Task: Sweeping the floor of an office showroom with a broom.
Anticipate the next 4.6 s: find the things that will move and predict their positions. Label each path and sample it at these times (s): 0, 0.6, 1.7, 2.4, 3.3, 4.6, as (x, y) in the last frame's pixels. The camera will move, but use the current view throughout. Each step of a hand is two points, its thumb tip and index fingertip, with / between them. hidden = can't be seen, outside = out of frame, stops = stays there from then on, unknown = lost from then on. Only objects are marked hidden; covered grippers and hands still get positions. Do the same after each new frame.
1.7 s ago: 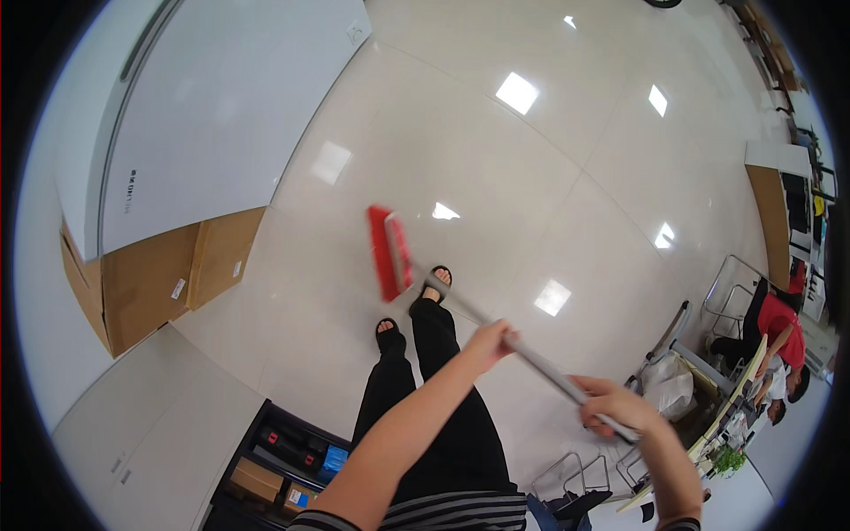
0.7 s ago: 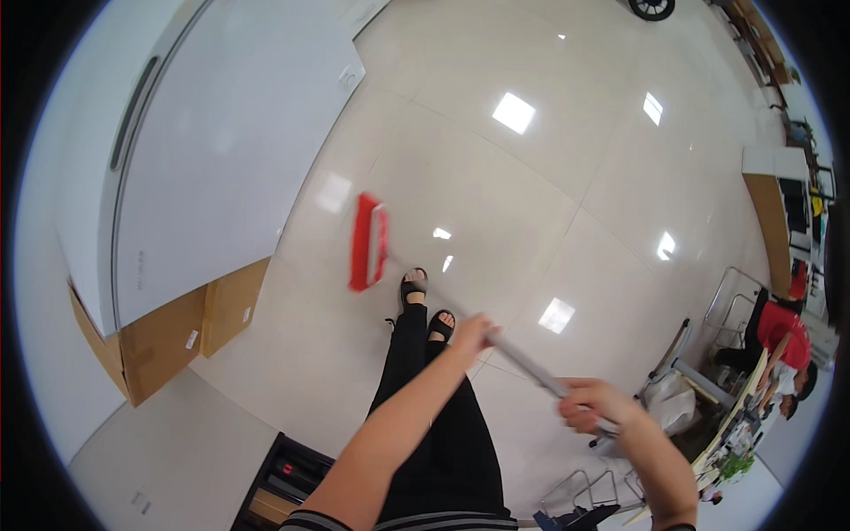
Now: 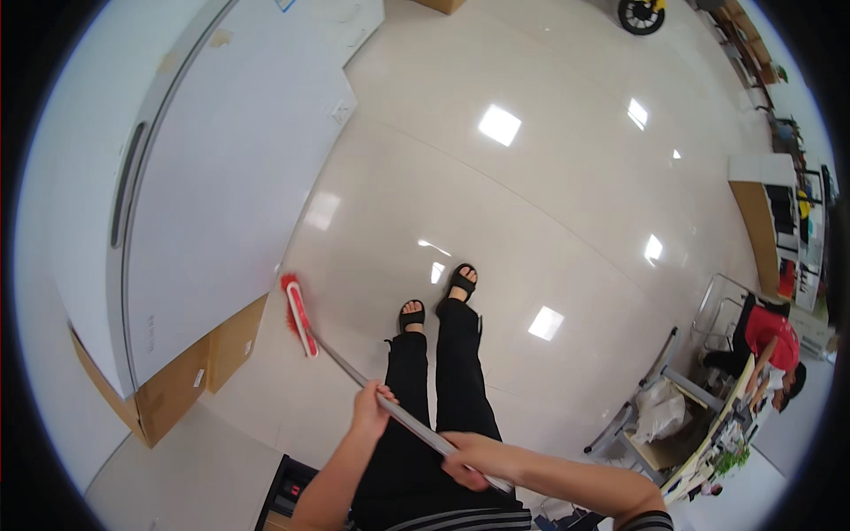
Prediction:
red broom with metal handle: (375, 392) (557, 230) (448, 117) (476, 166) (479, 430) (506, 339)
left hand: (380, 380)/(380, 387) (582, 253)/(581, 264) (474, 143)/(477, 154) (484, 210)/(481, 216) (447, 481)/(439, 487) (468, 362)/(461, 369)
right hand: (449, 468)/(442, 458) (656, 378)/(638, 352) (562, 171)/(541, 171) (589, 270)/(548, 261) outside/(409, 530) (497, 393)/(500, 391)

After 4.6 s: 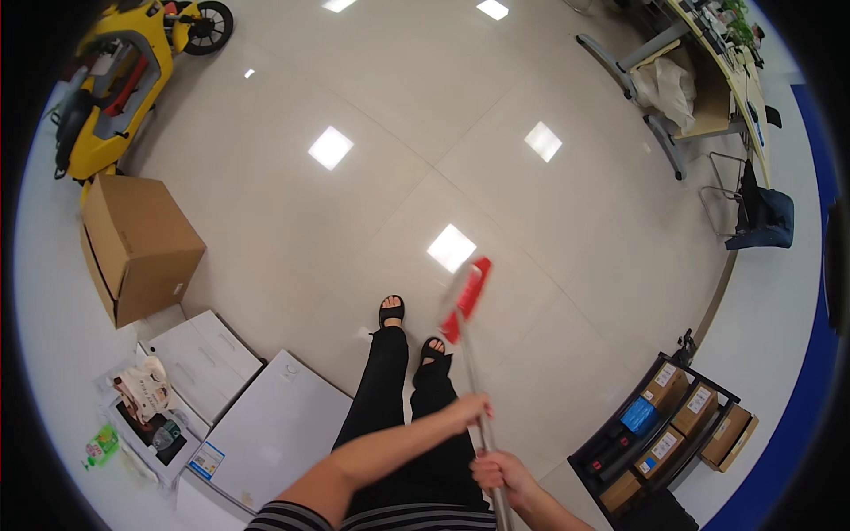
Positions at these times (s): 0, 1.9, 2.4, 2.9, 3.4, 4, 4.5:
red broom with metal handle: (475, 382) (626, 325) (558, 247) (662, 345) (653, 241) (688, 237) (617, 135)
left hand: (490, 398)/(492, 407) (629, 358)/(628, 365) (571, 276)/(575, 292) (555, 347)/(552, 355) (570, 334)/(572, 334) (569, 321)/(573, 317) (560, 298)/(565, 294)
right hand: (482, 458)/(483, 454) (654, 427)/(651, 419) (620, 364)/(613, 357) (656, 364)/(662, 370) (689, 297)/(689, 294) (694, 250)/(701, 252) (655, 170)/(652, 167)

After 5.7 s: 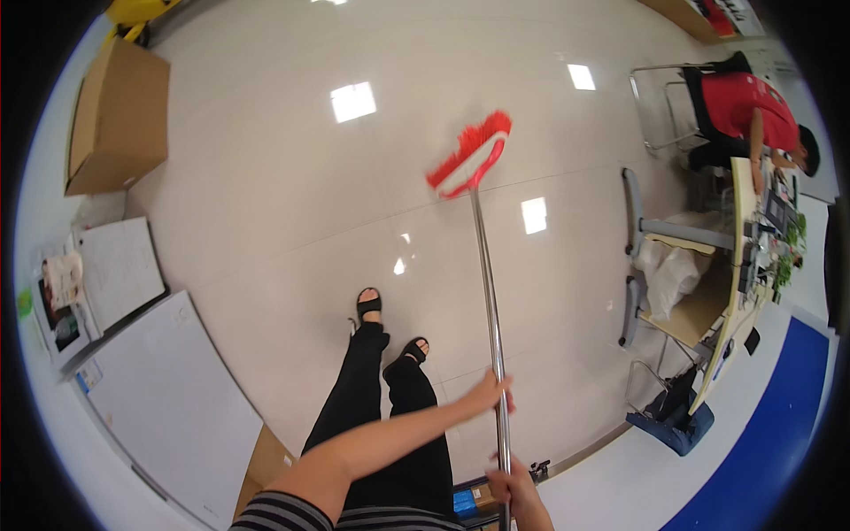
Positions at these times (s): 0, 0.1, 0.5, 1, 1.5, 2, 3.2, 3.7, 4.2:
red broom with metal handle: (493, 319) (514, 340) (599, 371) (628, 246) (627, 195) (572, 210) (653, 163) (623, 54) (517, 123)
left hand: (512, 376)/(505, 381) (522, 411)/(516, 412) (339, 342)/(341, 335) (389, 383)/(391, 376) (437, 309)/(442, 303) (586, 205)/(578, 213) (520, 222)/(522, 221) (612, 114)/(617, 119) (556, 131)/(561, 135)
right hand: (491, 473)/(492, 461) (508, 494)/(508, 491) (593, 397)/(597, 400) (623, 259)/(627, 259) (693, 303)/(684, 294) (610, 228)/(608, 224) (659, 161)/(662, 162) (688, 88)/(680, 85) (692, 145)/(685, 151)

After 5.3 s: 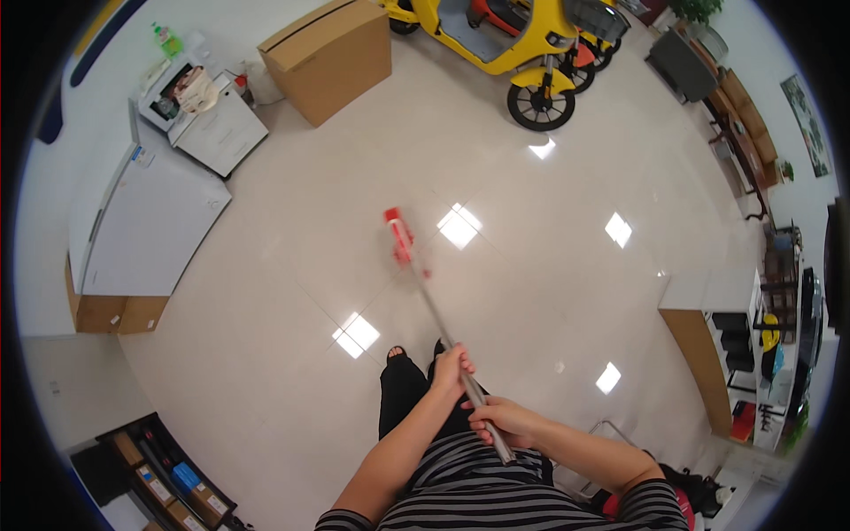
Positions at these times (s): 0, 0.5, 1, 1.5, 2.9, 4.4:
red broom with metal handle: (446, 335) (321, 320) (435, 237) (310, 253) (359, 148) (300, 54)
left hand: (462, 345)/(460, 351) (362, 321)/(364, 325) (475, 263)/(476, 274) (349, 259)/(352, 261) (412, 151)/(416, 156) (332, 50)/(338, 50)
right hand: (471, 415)/(466, 408) (366, 328)/(377, 328) (456, 303)/(458, 297) (358, 251)/(351, 257) (401, 124)/(391, 135) (331, 20)/(329, 31)

